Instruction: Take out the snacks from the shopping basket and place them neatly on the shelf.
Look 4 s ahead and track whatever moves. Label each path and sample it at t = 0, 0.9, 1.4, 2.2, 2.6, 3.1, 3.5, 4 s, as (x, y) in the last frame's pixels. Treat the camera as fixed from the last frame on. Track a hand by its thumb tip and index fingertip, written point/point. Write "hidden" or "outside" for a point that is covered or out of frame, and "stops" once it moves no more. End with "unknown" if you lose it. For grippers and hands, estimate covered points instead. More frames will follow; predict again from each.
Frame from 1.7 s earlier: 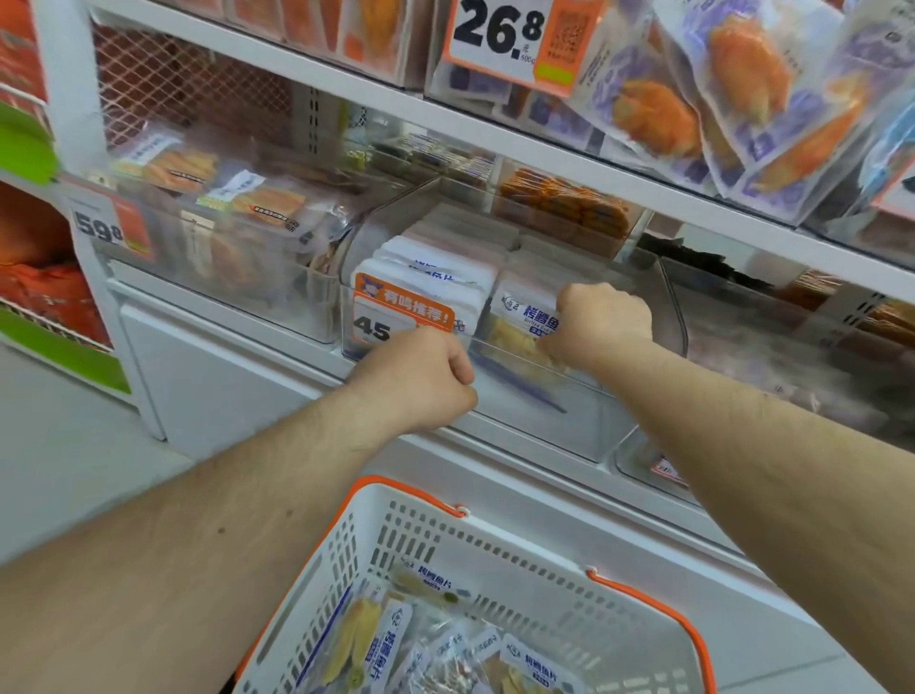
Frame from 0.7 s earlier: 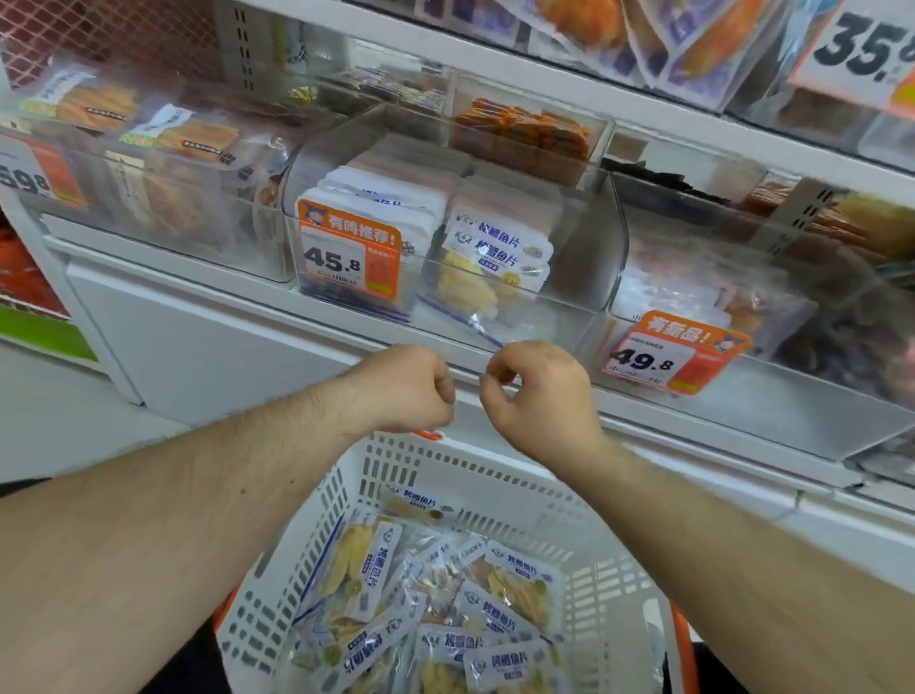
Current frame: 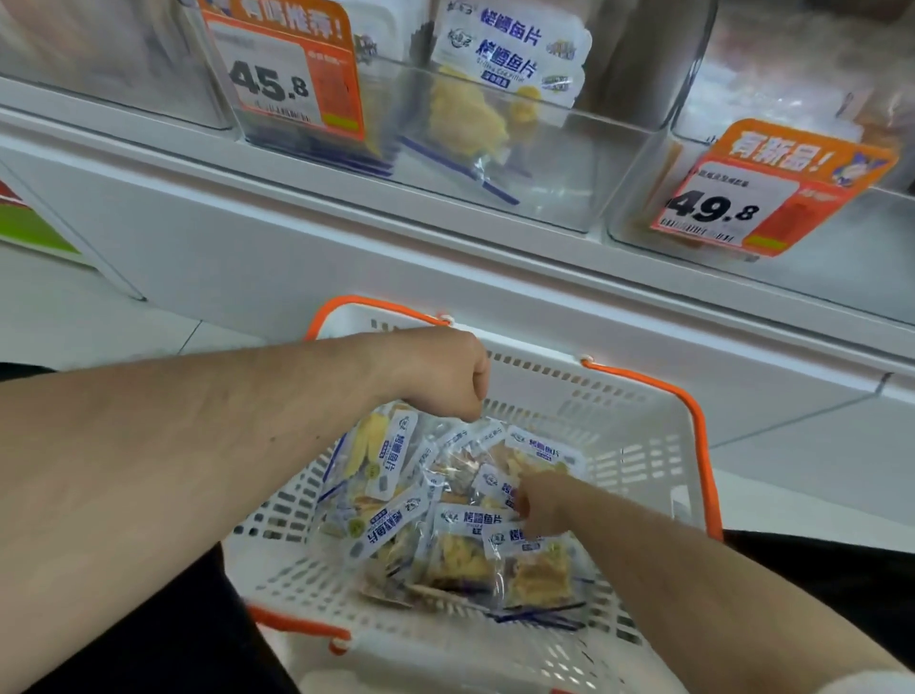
grilled cod fillet snack packet: (536, 568) (513, 546) (518, 353) outside (487, 19) (483, 98) (489, 116) (489, 116)
left hand: (480, 405)/(487, 400) (466, 394)/(473, 381) (499, 354)/(501, 324) (430, 79)/(405, 63) (430, 152)/(414, 102) (436, 208)/(445, 153) (456, 284)/(476, 255) (471, 386)/(489, 374)
right hand: (527, 531)/(529, 518) (542, 518)/(546, 509) (543, 304)/(542, 299) outside (556, 35)/(549, 25) (506, 95)/(531, 80) (492, 112)/(488, 118) (501, 446)/(502, 442)

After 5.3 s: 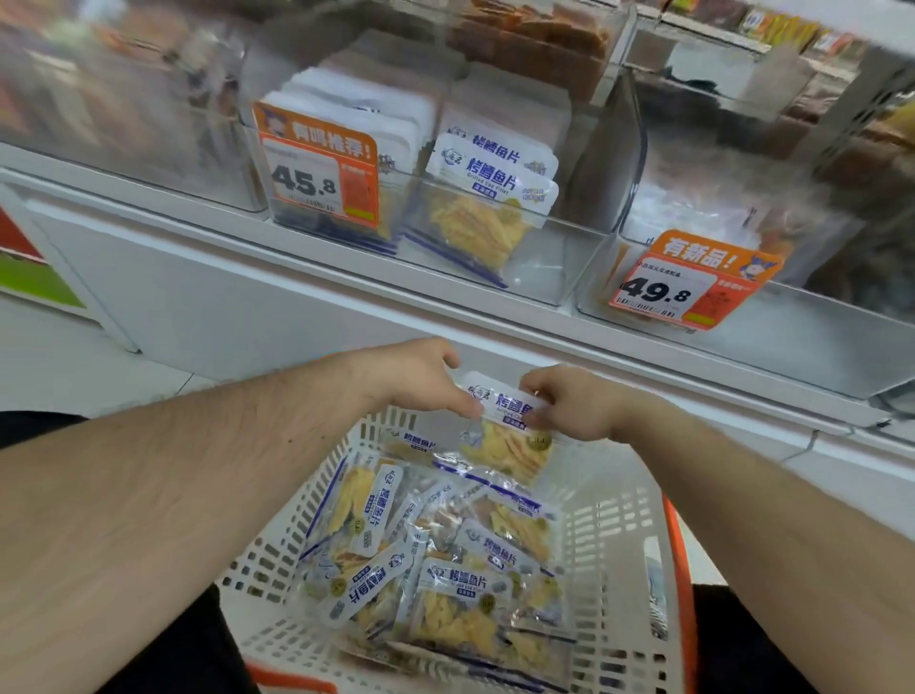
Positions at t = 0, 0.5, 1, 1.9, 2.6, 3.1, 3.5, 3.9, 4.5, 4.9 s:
grilled cod fillet snack packet: (505, 436) (503, 315) (545, 45) (473, 215) stops
grilled cod fillet snack packet: (459, 611) (459, 611) (459, 611) (459, 611) (459, 611) (459, 611) (460, 610) (475, 509) (490, 368) (486, 243)
left hand: (486, 414)/(460, 367) (480, 319)/(484, 289) (451, 212)/(428, 179) (451, 274)/(442, 244) (458, 428)/(462, 416) (446, 463)/(432, 468) (449, 463)/(440, 461) (460, 443)/(447, 435) (468, 366)/(479, 351) (468, 253)/(465, 241)
right hand: (526, 420)/(529, 417) (528, 305)/(532, 299) (588, 49)/(591, 30) (506, 185)/(507, 181) (480, 362)/(471, 368) (473, 539)/(470, 545) (478, 590)/(474, 593) (496, 487)/(501, 488) (505, 336)/(506, 339) (511, 251)/(542, 247)

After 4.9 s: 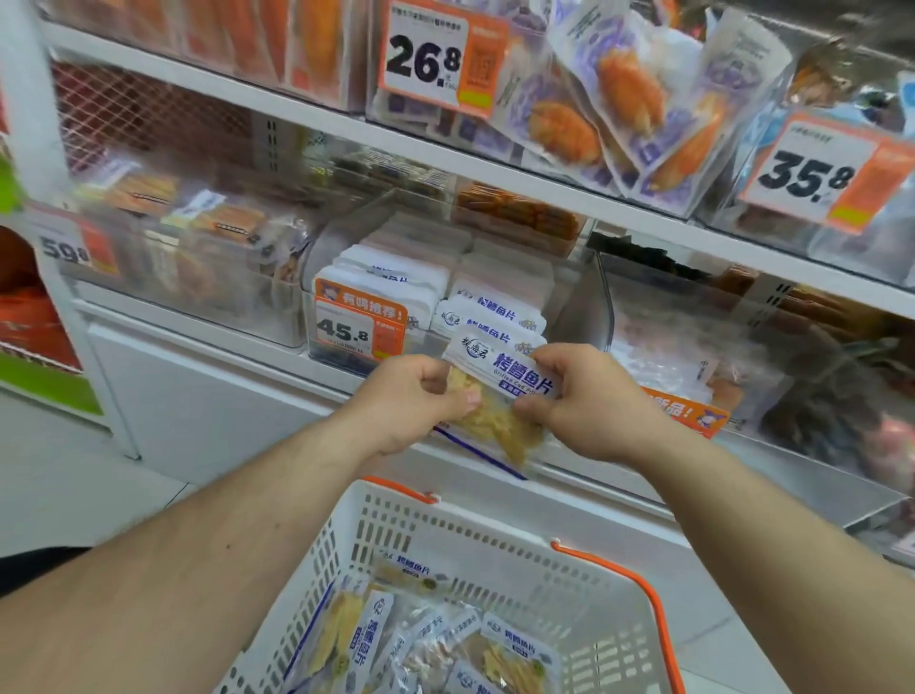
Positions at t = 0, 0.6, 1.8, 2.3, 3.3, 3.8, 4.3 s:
grilled cod fillet snack packet: (496, 403) (487, 327) (473, 366) stops
grilled cod fillet snack packet: (472, 684) (472, 684) (472, 684) outside (493, 579) (500, 489) (517, 284)
left hand: (476, 399)/(473, 387) (434, 386)/(431, 353) (442, 571)/(446, 556) (445, 599)/(435, 590) (455, 544)/(446, 516) (480, 490)/(474, 472) (453, 380)/(449, 367)
right hand: (512, 400)/(537, 400) (515, 311)/(516, 320) (485, 518)/(478, 526) outside/(500, 689) (509, 575)/(515, 568) (518, 485)/(522, 471) (546, 285)/(553, 282)

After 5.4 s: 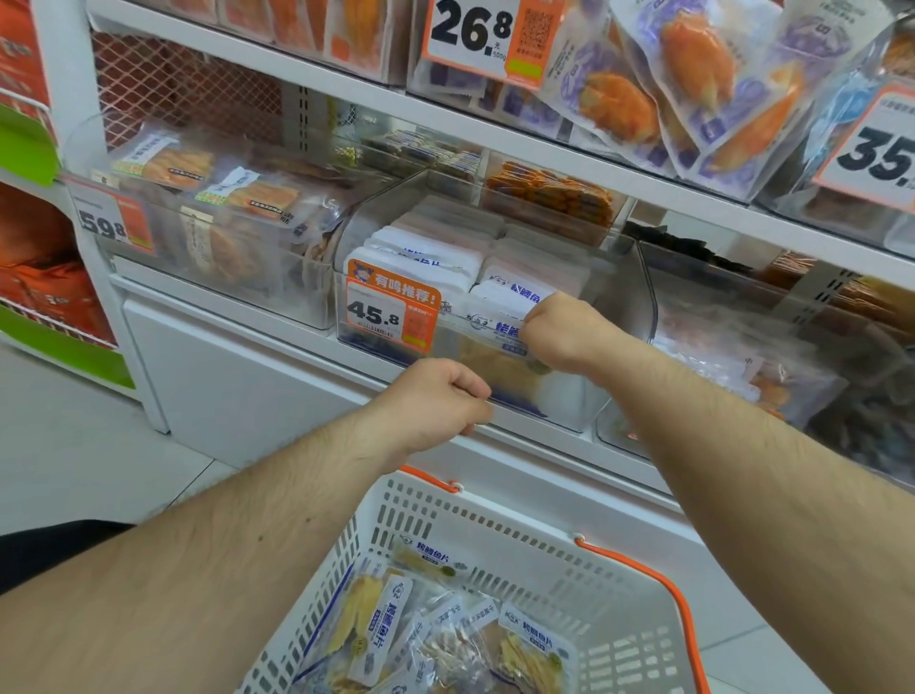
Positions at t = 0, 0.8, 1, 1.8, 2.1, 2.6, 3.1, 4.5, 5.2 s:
grilled cod fillet snack packet: (532, 651) (532, 651) (532, 651) (524, 650) (499, 564) (497, 483) (537, 439) (511, 348) (527, 362)
left hand: (492, 408)/(492, 395) (485, 553)/(490, 547) (489, 561)/(496, 552) (498, 572)/(501, 568) (506, 528)/(492, 536) (487, 494)/(488, 477) (512, 436)/(524, 405) (480, 343)/(481, 335) (515, 361)/(524, 346)
right hand: (541, 334)/(532, 347) (516, 526)/(504, 527) (520, 586)/(511, 593) (510, 648)/(510, 638) (522, 607)/(524, 599) (498, 548)/(514, 524) (543, 418)/(559, 415) (527, 325)/(534, 336) (570, 275)/(578, 289)

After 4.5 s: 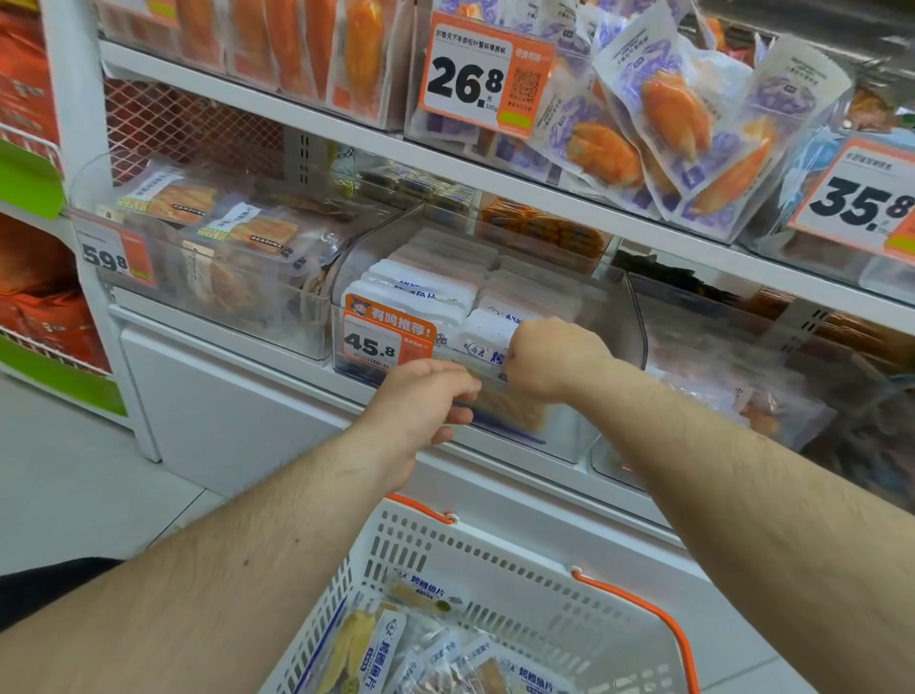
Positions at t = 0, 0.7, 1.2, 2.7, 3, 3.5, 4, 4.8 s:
grilled cod fillet snack packet: (505, 382) (516, 397) stops
left hand: (474, 377)/(475, 369) (508, 395)/(517, 380) (505, 350)/(518, 343) (493, 321)/(507, 315) (496, 365)/(512, 364) (508, 465)/(523, 461) (441, 584)/(436, 584) (431, 573)/(425, 566)
right hand: (520, 358)/(527, 369) (561, 308)/(570, 320) (574, 282)/(552, 318) (566, 303)/(549, 345) (574, 313)/(538, 350) (579, 342)/(562, 353) (487, 573)/(483, 601) (375, 667)/(379, 673)

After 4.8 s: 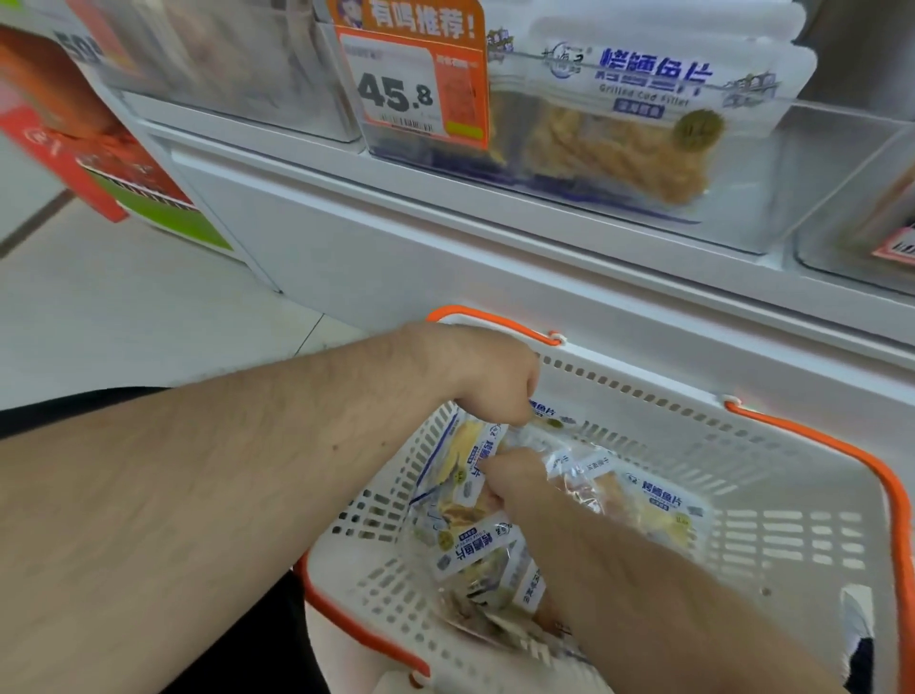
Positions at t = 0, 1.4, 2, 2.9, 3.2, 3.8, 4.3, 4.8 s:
grilled cod fillet snack packet: (460, 458) outside (633, 80) (625, 132) (619, 136) stops
clear packet of brown fish snack: hidden hidden hidden hidden (550, 500) (550, 500) (543, 500) (593, 483)
left hand: (521, 402)/(515, 395) (544, 68)/(526, 40) (524, 75)/(518, 40) (557, 180)/(560, 148) (551, 328)/(558, 306) (522, 425)/(517, 413) (531, 427)/(523, 411) (573, 393)/(572, 354)
right hand: (485, 470)/(489, 476) outside (673, 11)/outside (642, 39)/(677, 70) (626, 113)/(603, 142) (555, 494)/(566, 499) (541, 525)/(549, 520) (622, 429)/(613, 434)

